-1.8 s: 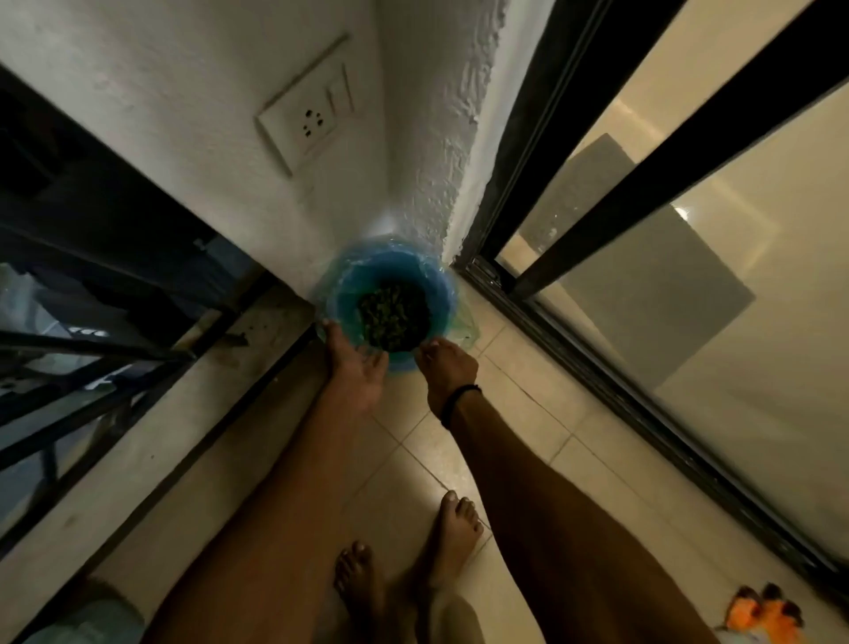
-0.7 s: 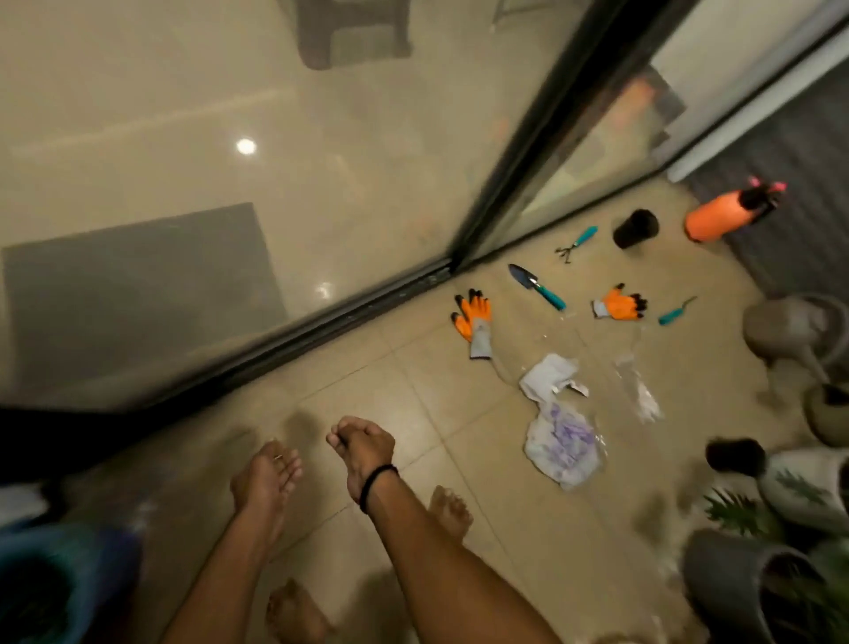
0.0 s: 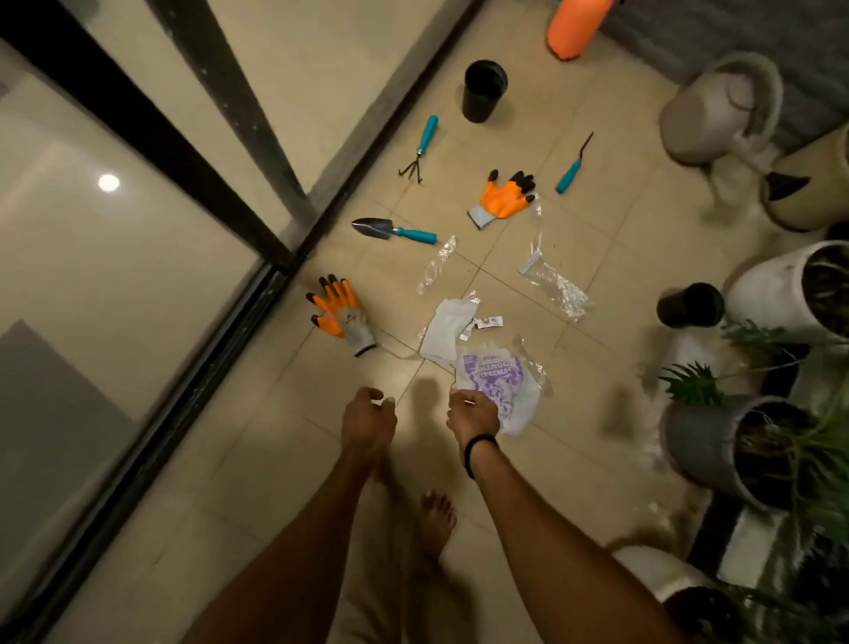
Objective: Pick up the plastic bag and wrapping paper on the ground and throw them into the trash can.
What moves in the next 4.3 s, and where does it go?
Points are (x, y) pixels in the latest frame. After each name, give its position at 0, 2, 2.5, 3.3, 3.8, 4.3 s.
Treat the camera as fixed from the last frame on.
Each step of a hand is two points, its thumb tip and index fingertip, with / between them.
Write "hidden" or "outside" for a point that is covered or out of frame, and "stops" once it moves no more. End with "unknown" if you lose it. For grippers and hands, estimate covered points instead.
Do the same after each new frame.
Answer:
white plastic bag with purple print: (501, 385) (450, 343) (443, 352) (431, 370) (396, 305) (434, 298)
small printed paper wrapper: (487, 323) (487, 323) (473, 332) (451, 347) (431, 328) (515, 309)
crumpled clear plastic sleeve: hidden (431, 339) (431, 339) (431, 339) (437, 336) (493, 320)
left hand: (390, 398)/(381, 398) (472, 337)/(433, 322) unknown
right hand: (448, 398)/(445, 402) (514, 364)/(518, 347) unknown

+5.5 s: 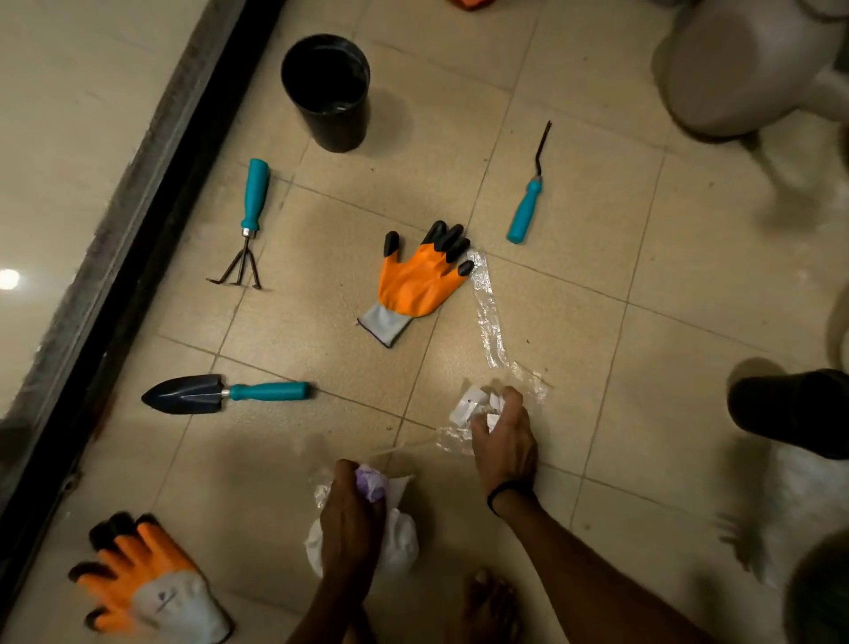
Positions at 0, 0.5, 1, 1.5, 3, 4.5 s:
white plastic bag with purple print: (369, 520) (361, 488) outside hidden hidden hidden
small printed paper wrapper: (486, 409) (459, 388) (428, 604) outside outside hidden
narrow clear plastic sleeve: (322, 491) (310, 422) hidden hidden hidden hidden
crumpled clear plastic sleeve: (451, 437) (428, 417) hidden hidden hidden hidden
large clear plastic wrapper: (501, 378) (490, 364) (445, 588) outside hidden hidden
left hand: (374, 477)/(372, 483) (354, 455)/(343, 458) outside unknown
right hand: (481, 404)/(502, 382) (452, 388)/(464, 381) outside unknown

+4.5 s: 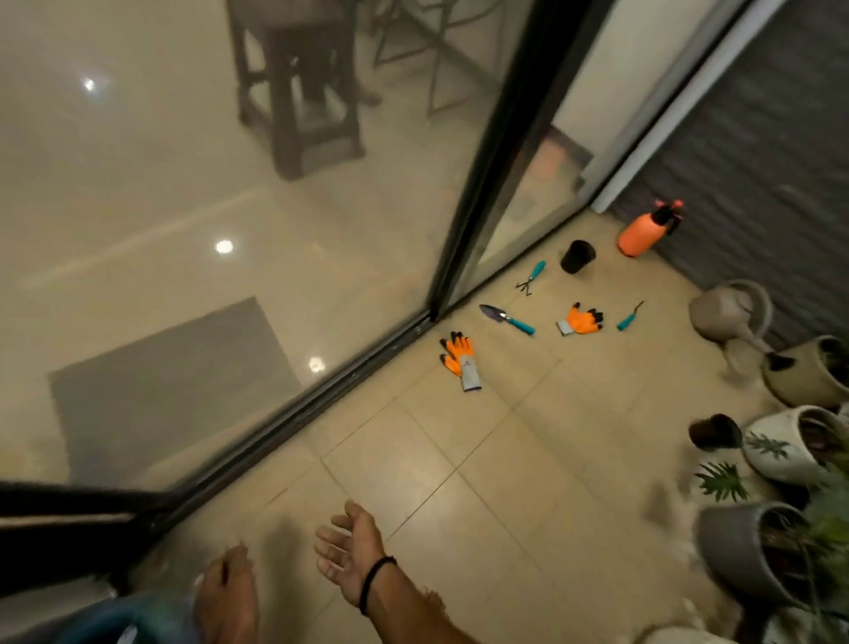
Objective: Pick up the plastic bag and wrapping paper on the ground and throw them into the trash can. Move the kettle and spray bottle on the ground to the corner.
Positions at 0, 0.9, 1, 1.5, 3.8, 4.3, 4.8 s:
gray watering can: (727, 313) (727, 313) (727, 313) (727, 313) (772, 257) (782, 194) (706, 263)
left hand: (235, 536)/(257, 554) (640, 276)/(626, 294) (666, 255)/(649, 267) (797, 220)/(777, 232) (790, 227)/(789, 230) (843, 149)/(831, 154) (787, 231)/(767, 226)
right hand: (345, 505)/(328, 524) (674, 338)/(669, 331) (695, 322)/(692, 313) (815, 288)/(811, 281) outside/(842, 236) outside (789, 200)/(769, 202)

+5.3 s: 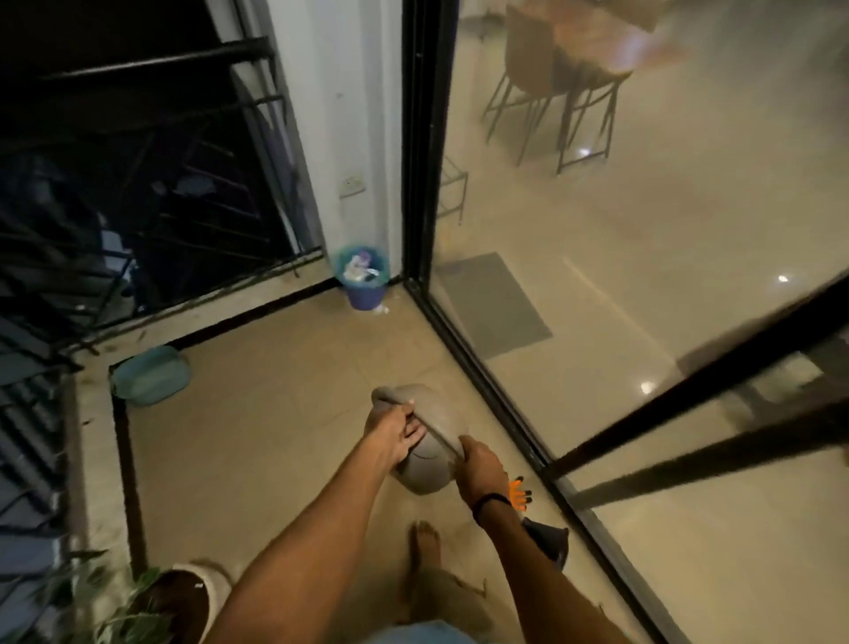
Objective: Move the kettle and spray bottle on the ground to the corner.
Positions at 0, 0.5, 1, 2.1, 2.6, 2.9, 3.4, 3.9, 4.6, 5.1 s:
gray watering can: (419, 441) (291, 311) (206, 250) (285, 270) (285, 274) (282, 274) (279, 271) (253, 224) hidden hidden
left hand: (412, 404)/(408, 405) (295, 312)/(293, 320) (212, 272)/(214, 278) (294, 283)/(295, 287) (285, 284)/(285, 289) (283, 284)/(282, 289) (285, 284)/(282, 289) (254, 239)/(254, 245) (314, 280)/(326, 277) (474, 489)/(489, 490)
right hand: (449, 453)/(450, 440) (343, 330)/(335, 327) (266, 278)/(255, 277) (307, 307)/(306, 302) (295, 306)/(294, 301) (292, 306)/(293, 300) (288, 303)/(294, 299) (271, 259)/(280, 262) (327, 320)/(335, 331) (459, 576)/(460, 588)

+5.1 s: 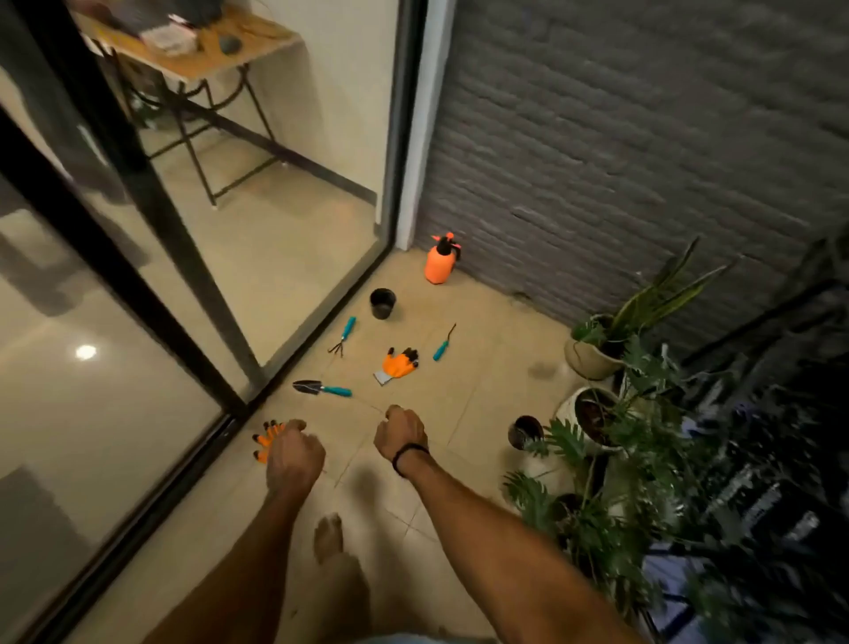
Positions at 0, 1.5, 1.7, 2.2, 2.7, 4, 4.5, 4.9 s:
orange spray bottle: (442, 260) (442, 260) (442, 260) (448, 264) (443, 272) (269, 613) outside outside
left hand: (310, 440)/(304, 428) (461, 211)/(451, 209) (459, 225)/(451, 214) (456, 246)/(456, 243) (458, 240)/(449, 238) outside outside outside
right hand: (383, 423)/(389, 421) (481, 221)/(481, 223) (465, 235)/(466, 232) (462, 255)/(462, 256) (463, 251)/(456, 251) (230, 598)/(218, 629) outside outside

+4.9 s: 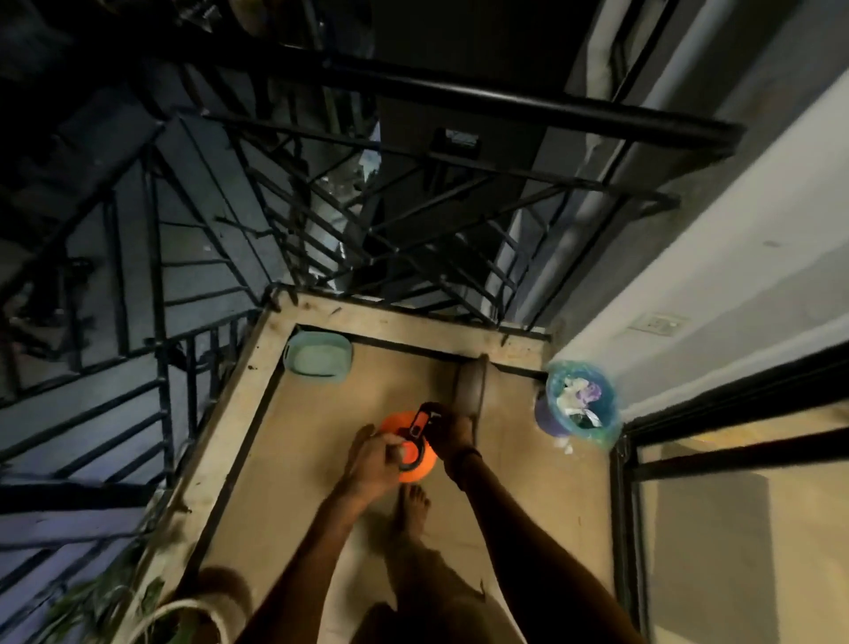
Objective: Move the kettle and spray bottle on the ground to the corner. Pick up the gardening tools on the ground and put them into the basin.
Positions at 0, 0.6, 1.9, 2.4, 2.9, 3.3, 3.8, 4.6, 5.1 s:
orange spray bottle: (407, 447) (394, 357) hidden (415, 354) (415, 354) hidden hidden hidden hidden
left hand: (405, 442)/(409, 450) (397, 351)/(394, 357) unknown
right hand: (425, 427)/(416, 406) (413, 357)/(415, 363) unknown

